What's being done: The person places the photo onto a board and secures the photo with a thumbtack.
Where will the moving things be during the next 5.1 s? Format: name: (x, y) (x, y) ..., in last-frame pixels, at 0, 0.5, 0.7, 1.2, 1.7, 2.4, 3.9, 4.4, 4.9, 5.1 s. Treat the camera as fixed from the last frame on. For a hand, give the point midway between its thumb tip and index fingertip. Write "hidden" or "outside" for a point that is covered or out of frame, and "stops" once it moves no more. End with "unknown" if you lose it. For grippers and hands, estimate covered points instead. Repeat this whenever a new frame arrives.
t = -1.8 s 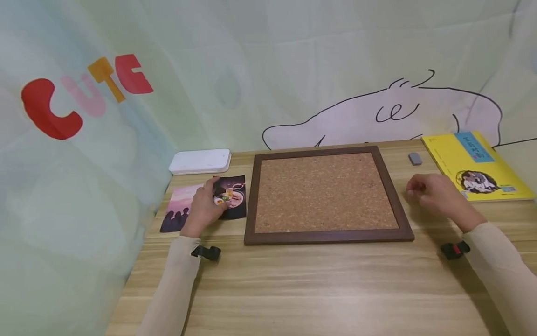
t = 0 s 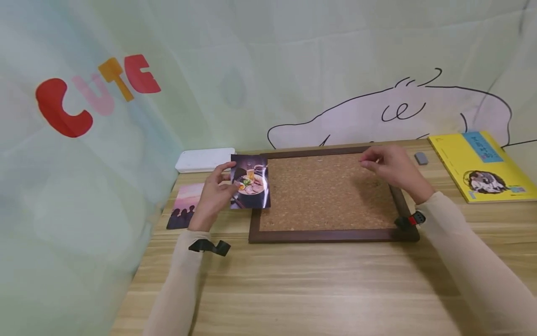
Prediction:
ramen bowl photo: (250, 182) (273, 184) (277, 186) (279, 190) (283, 191) (288, 191) stops
small metal thumbtack: (360, 162) (339, 166) (335, 165) (325, 164) (312, 166) (297, 172) (287, 176) stops
left hand: (228, 173) (252, 175) (255, 176) (258, 181) (261, 183) (267, 186) stops
right hand: (350, 163) (330, 166) (326, 165) (316, 164) (303, 165) (288, 171) (278, 175) stops

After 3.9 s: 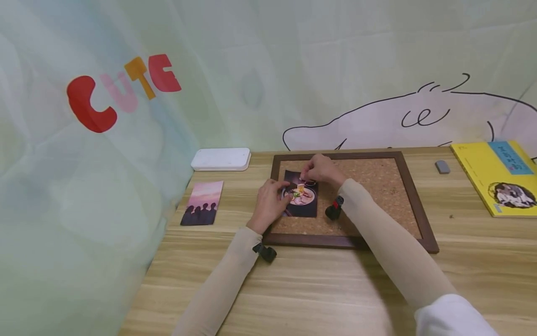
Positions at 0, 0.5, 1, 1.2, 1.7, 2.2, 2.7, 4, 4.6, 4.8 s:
left hand: (280, 188) (280, 188) (281, 189) (280, 189) (279, 189) (259, 185) (231, 182) (203, 191) (198, 193) (196, 194)
right hand: (292, 178) (292, 175) (292, 176) (292, 177) (293, 172) (318, 169) (344, 172) (406, 182) (423, 197) (429, 202)

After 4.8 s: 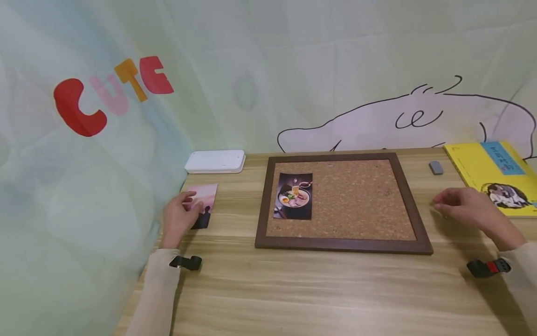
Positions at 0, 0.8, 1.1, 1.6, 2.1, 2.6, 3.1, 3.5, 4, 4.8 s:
pink sunset silhouette photo: (202, 204) (200, 206) (199, 206) (200, 207) (204, 207) (209, 207) (214, 205) (222, 199) (232, 192) (253, 183)
small metal thumbtack: (444, 217) (440, 214) (439, 213) (437, 205) (433, 197) (425, 190) (419, 185) (416, 183) (411, 181) (404, 177)
left hand: (189, 197) (186, 203) (186, 204) (185, 204) (184, 203) (187, 203) (191, 199) (198, 192) (207, 186) (225, 177)
right hand: (423, 203) (429, 212) (429, 211) (428, 203) (421, 194) (412, 187) (407, 184) (403, 181) (397, 178) (391, 174)

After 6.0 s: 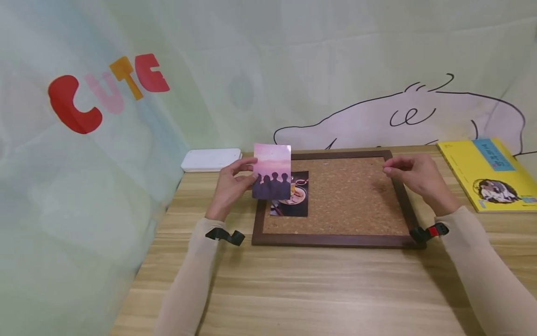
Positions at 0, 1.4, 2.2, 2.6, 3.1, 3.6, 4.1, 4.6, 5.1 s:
pink sunset silhouette photo: (272, 172) (316, 168) (346, 177) (357, 180) (362, 184) (366, 187) stops
small metal thumbtack: (384, 169) (373, 167) (372, 167) (371, 168) (372, 169) (372, 171) (368, 172) stops
left hand: (248, 168) (292, 164) (322, 172) (331, 174) (337, 177) (341, 182) stops
right hand: (372, 168) (363, 166) (361, 166) (360, 167) (361, 166) (361, 169) (357, 172) stops

